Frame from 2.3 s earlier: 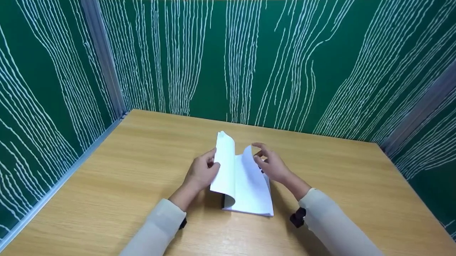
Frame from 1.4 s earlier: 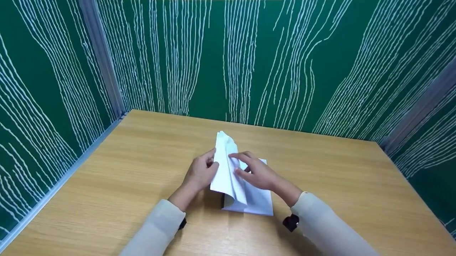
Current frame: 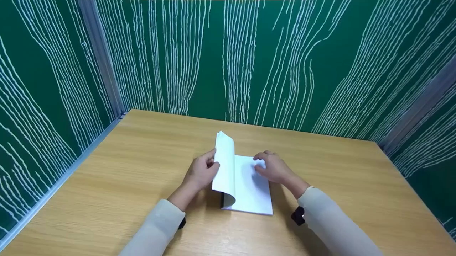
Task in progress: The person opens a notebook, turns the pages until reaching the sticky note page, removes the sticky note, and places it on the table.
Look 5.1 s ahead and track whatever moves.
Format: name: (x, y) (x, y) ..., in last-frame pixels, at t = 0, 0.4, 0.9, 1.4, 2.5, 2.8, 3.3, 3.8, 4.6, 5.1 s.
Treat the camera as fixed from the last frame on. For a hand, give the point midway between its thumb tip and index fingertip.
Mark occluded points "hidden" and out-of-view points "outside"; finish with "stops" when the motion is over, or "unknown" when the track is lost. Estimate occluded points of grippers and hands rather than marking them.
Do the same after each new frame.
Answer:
right hand: (263, 162) (269, 161) (272, 162) (272, 163) (271, 163) (270, 160) (272, 157) (272, 150) (259, 156) (249, 160)

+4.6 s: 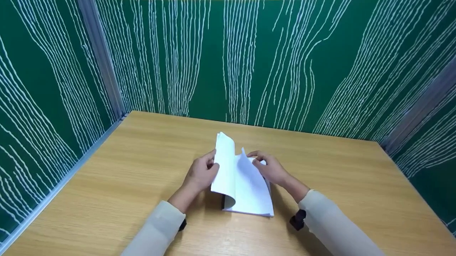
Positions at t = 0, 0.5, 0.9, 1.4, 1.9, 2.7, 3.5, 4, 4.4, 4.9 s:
right hand: (260, 157) (250, 161) (244, 162) (239, 164) (240, 163) (261, 163) (271, 166) (272, 166) (271, 165) (269, 163)

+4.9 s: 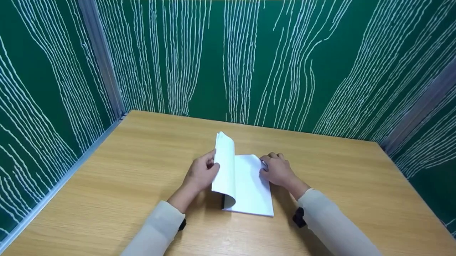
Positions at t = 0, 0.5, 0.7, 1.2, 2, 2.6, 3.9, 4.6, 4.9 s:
right hand: (269, 163) (265, 162) (263, 160) (255, 156) (240, 164) (239, 164) (271, 166) stops

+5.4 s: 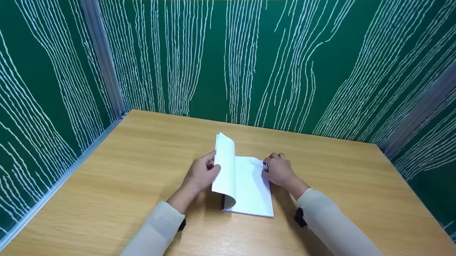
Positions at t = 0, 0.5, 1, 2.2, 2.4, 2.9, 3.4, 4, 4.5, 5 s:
right hand: (272, 167) (272, 166) (272, 161) (257, 160) (255, 159) (247, 164) (241, 166) (260, 164) (272, 167) (272, 168)

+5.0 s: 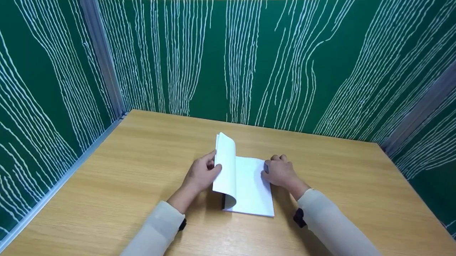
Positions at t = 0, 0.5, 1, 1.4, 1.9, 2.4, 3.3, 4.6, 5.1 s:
right hand: (272, 167) (270, 166) (270, 168) (265, 161) (267, 150) (252, 164) (241, 165) (271, 167) (271, 167)

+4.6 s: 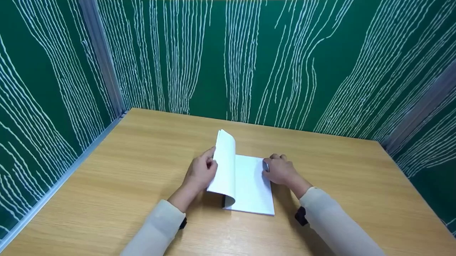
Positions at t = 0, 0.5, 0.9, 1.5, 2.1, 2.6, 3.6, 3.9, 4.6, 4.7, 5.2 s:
right hand: (272, 166) (271, 165) (271, 165) (270, 166) (270, 160) (270, 155) (244, 165) (249, 164) (269, 165) (270, 165) (271, 168)

